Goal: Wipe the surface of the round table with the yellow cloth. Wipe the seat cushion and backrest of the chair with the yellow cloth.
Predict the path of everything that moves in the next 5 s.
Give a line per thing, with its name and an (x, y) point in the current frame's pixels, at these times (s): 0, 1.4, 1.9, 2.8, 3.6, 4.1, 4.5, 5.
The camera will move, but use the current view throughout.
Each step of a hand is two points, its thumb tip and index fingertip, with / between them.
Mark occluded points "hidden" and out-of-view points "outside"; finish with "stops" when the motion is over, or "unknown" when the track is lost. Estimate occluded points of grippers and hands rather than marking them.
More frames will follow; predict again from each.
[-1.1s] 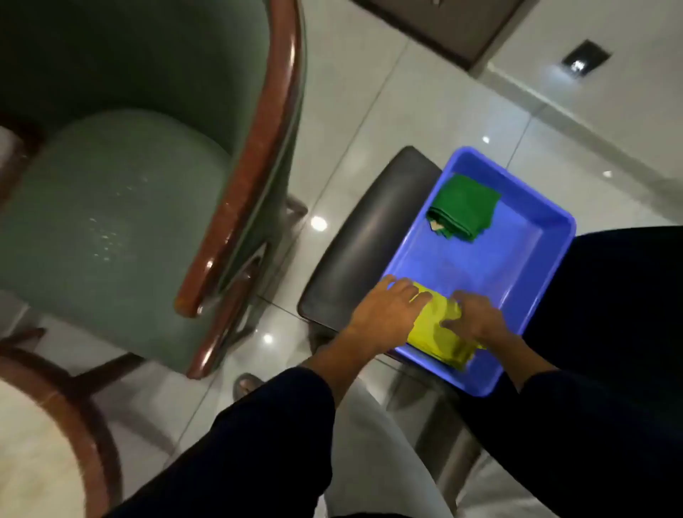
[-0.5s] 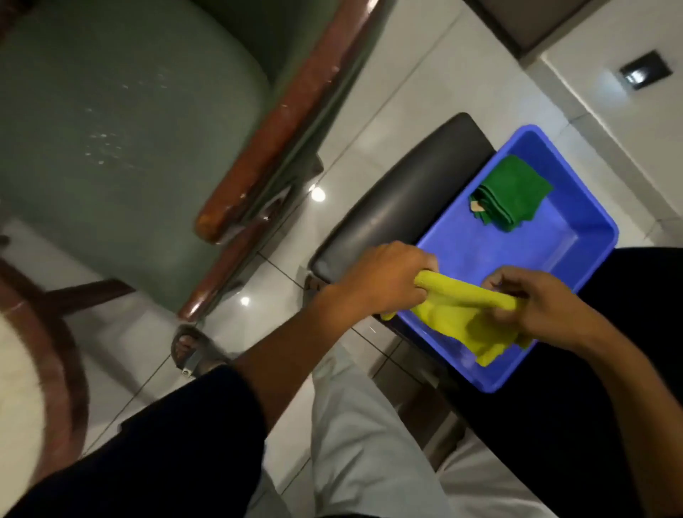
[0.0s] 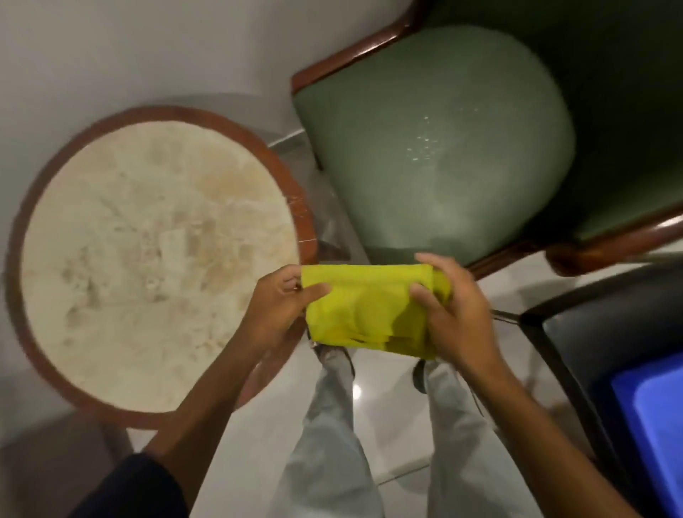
yellow cloth: (374, 309) (299, 226) (504, 118) (382, 176) (399, 92) (400, 246) (523, 176) (381, 193)
left hand: (325, 289)/(323, 277) (204, 232)/(186, 216) (338, 159)/(328, 136) (334, 165)/(321, 135) (331, 162)/(314, 129) (332, 164)/(319, 133) (334, 160)/(321, 135) (342, 148)/(325, 132)
right hand: (408, 286)/(413, 257) (273, 240)/(274, 210) (509, 104)/(547, 84) (363, 203)/(357, 173) (369, 106)/(377, 81) (391, 276)/(376, 250) (500, 168)/(523, 158) (382, 203)/(379, 188)

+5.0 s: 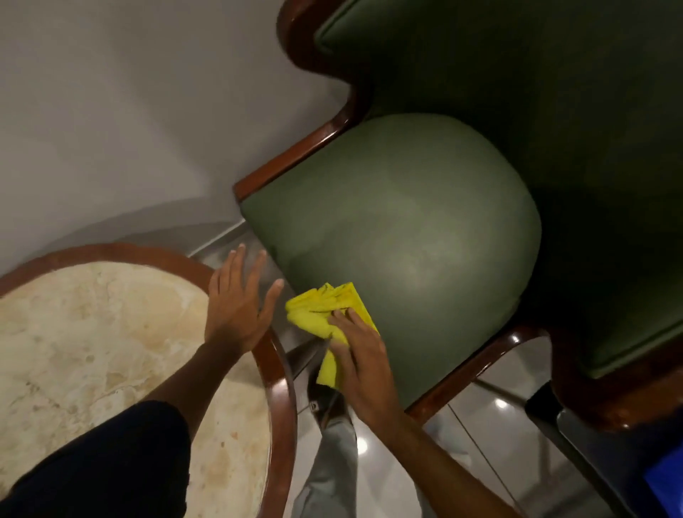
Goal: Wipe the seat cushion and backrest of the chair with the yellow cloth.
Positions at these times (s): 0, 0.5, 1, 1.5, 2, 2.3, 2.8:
yellow cloth: (331, 324) outside outside outside outside outside outside
left hand: (278, 282)/(259, 258) (495, 7)/outside outside outside outside outside unknown

